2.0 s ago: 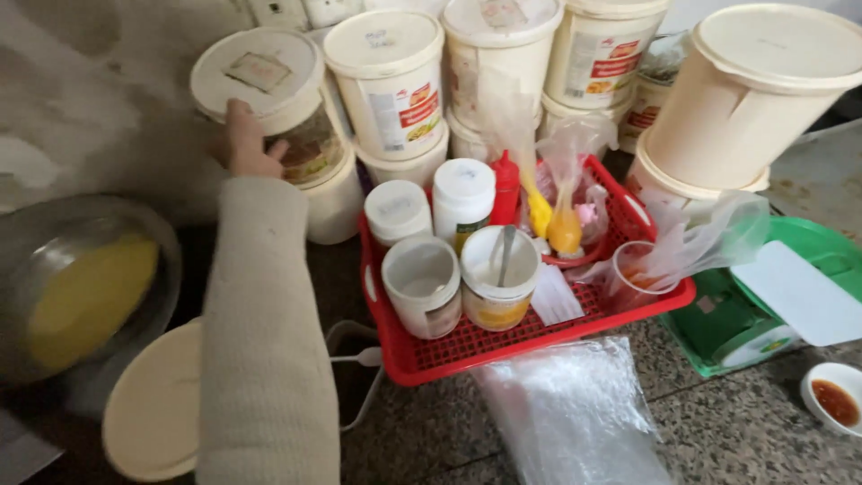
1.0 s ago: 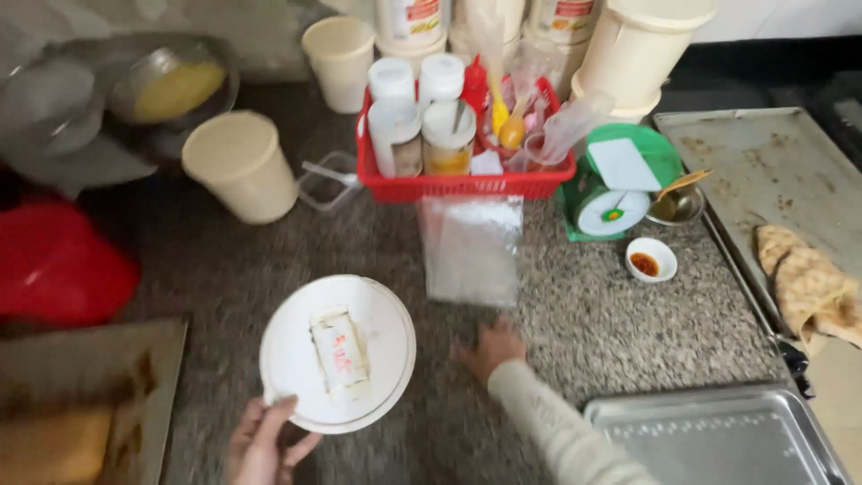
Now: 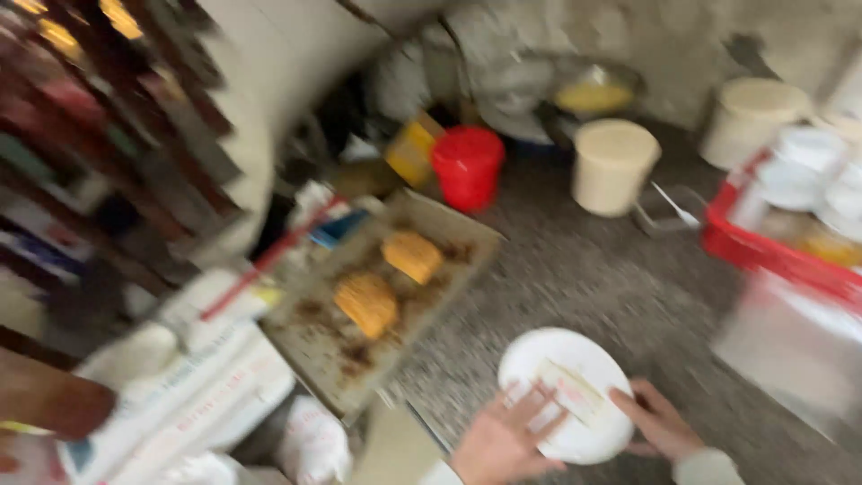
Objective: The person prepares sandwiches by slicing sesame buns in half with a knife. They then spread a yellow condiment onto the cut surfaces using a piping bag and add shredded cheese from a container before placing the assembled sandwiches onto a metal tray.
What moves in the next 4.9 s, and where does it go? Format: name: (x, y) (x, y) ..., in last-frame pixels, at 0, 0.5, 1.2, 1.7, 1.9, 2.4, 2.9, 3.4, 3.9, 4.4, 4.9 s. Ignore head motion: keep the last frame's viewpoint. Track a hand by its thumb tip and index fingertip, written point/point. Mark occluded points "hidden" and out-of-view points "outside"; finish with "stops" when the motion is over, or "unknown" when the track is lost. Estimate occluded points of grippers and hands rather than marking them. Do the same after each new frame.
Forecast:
labelled tub of shredded cheese: (566, 411) (574, 403) (591, 387) (620, 387) (621, 390) (599, 339) (657, 374) (756, 406) stops
round white tub lid: (566, 393) (556, 354) (507, 273) (528, 215) stops
left hand: (565, 469)/(564, 410) (560, 397)/(542, 371) (476, 278)/(479, 283) (516, 224)/(510, 224) (514, 215)/(514, 218) (430, 293)/(446, 297) (344, 409)/(368, 406) (347, 372)/(356, 369) (401, 290)/(403, 283) (401, 259)/(396, 270) (393, 247)/(408, 258)
right hand: (612, 394)/(617, 401) (639, 360)/(604, 372) (642, 409)/(649, 422) (659, 427)/(664, 437) (663, 429)/(666, 441) (626, 374)/(631, 387) (691, 411)/(698, 410) (744, 454)/(744, 464) (517, 444)/(554, 424) (516, 457)/(569, 444) (506, 444)/(561, 428)

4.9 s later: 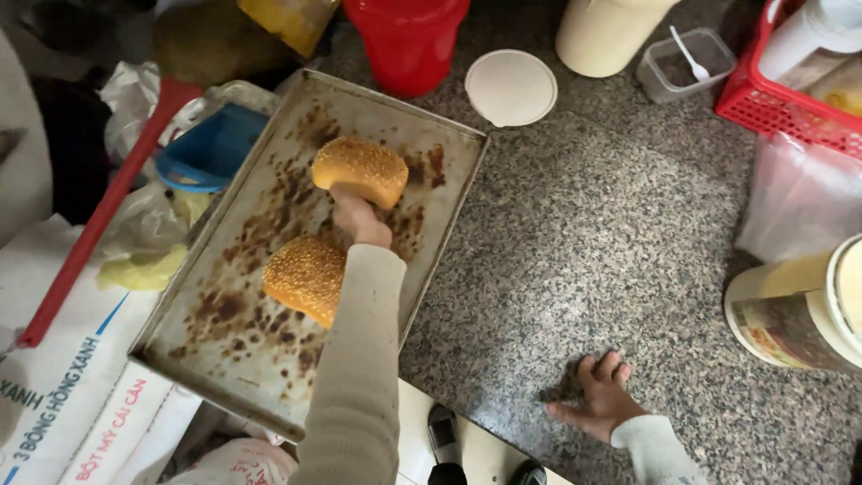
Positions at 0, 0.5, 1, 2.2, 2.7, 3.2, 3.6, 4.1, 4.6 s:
sesame bun: (360, 171) (362, 169) (537, 271) (584, 315) stops
white plastic utensil basket: hidden hidden hidden hidden hidden (298, 327) (329, 295) (351, 319) (371, 361)
left hand: (331, 186)/(353, 192) (326, 169)/(328, 189) (529, 231)/(535, 240) (306, 456)/(280, 444) (279, 397)/(267, 373) (250, 378)/(252, 357) (282, 447)/(283, 430) (300, 403)/(303, 387) (320, 378)/(316, 364)
right hand: (547, 403)/(588, 358) (542, 404)/(584, 361) (533, 400)/(581, 359) outside outside/(411, 475) (373, 483)/(376, 448) (351, 345)/(351, 317) (370, 397)/(362, 388) (380, 463)/(374, 450)

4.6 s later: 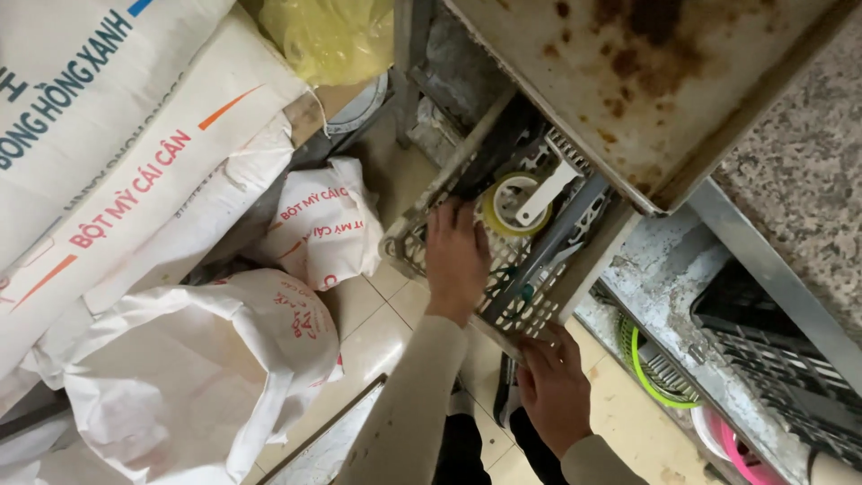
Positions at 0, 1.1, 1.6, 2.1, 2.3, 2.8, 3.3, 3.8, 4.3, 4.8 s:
long black-handled knife: (555, 240) hidden hidden (759, 316) hidden hidden hidden outside outside outside
white plastic utensil basket: (519, 229) (480, 153) (456, 146) (456, 146) (456, 146) (456, 146) hidden hidden hidden hidden
right hand: (526, 364)/(518, 345) (528, 224)/(526, 204) unknown

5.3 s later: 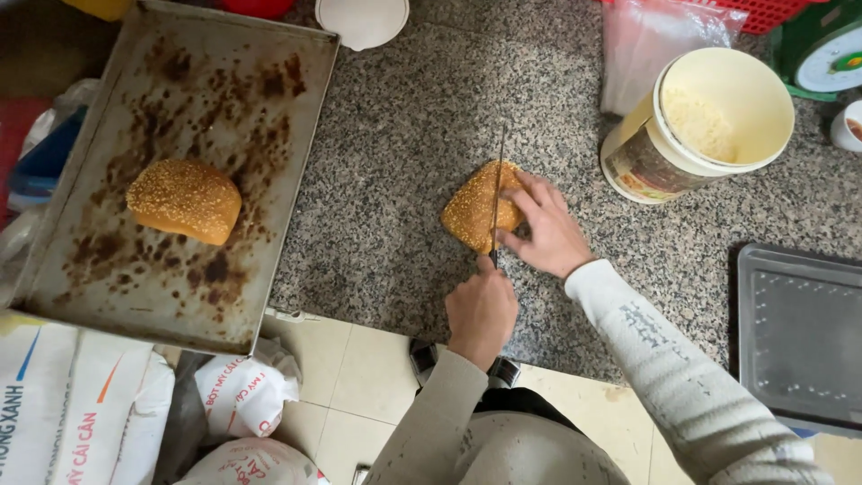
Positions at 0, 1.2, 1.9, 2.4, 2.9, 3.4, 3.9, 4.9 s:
long black-handled knife: (498, 195) (497, 197) (496, 192) (496, 201) (495, 195) (494, 208) (493, 210) (492, 227)

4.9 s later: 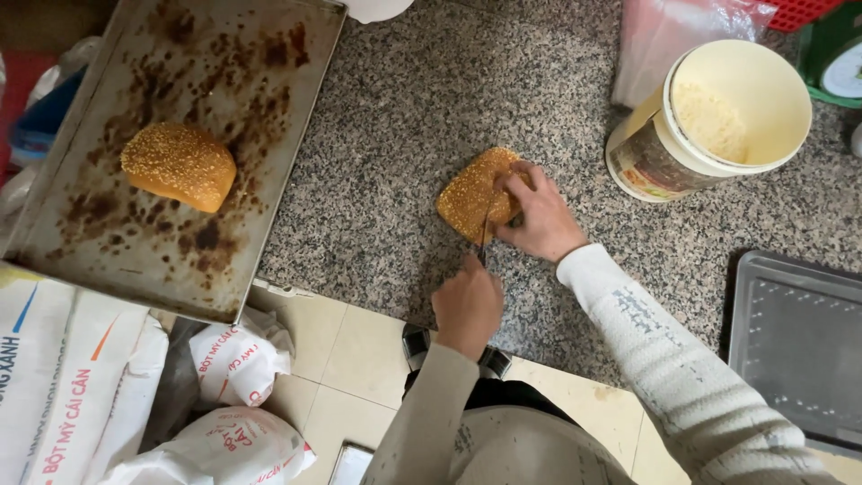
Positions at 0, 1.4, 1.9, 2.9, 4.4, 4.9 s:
long black-handled knife: (486, 216) (482, 229) (486, 216) (484, 228) (478, 248) (481, 237)
left hand: (492, 280)/(473, 267) (493, 291)/(467, 277) (496, 279)/(471, 267) (488, 298)/(468, 286) (482, 328)/(460, 315) (486, 315)/(460, 299)

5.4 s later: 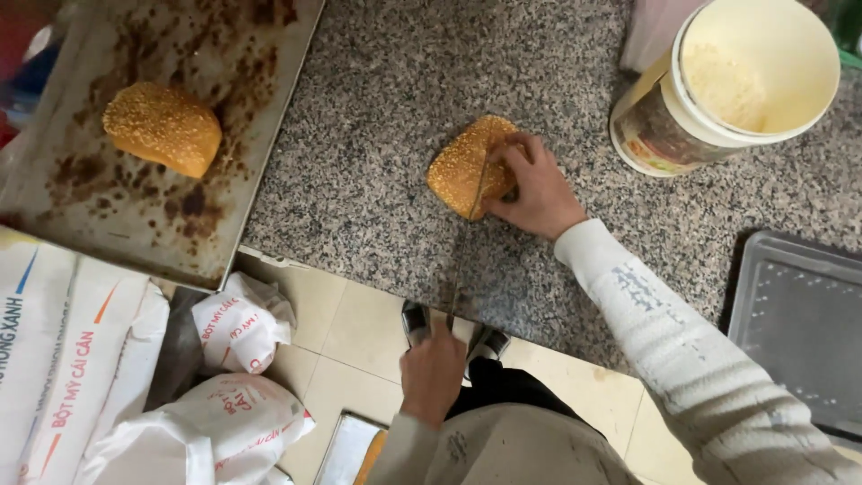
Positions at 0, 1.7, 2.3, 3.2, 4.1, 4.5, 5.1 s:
long black-handled knife: (465, 249) (428, 122) stops
piping bag of orange-yellow sauce: hidden outside outside outside outside (694, 193) (679, 232)
left hand: (454, 333)/(439, 321) (398, 110)/(377, 98) outside outside outside (705, 186)/(709, 197) (676, 266)/(692, 278)
right hand: (482, 203)/(490, 160) (769, 123)/(753, 124) (714, 183)/(772, 150) (701, 196)/(752, 165) (763, 189)/(754, 191) (710, 216)/(686, 208) (729, 67)/(705, 144)

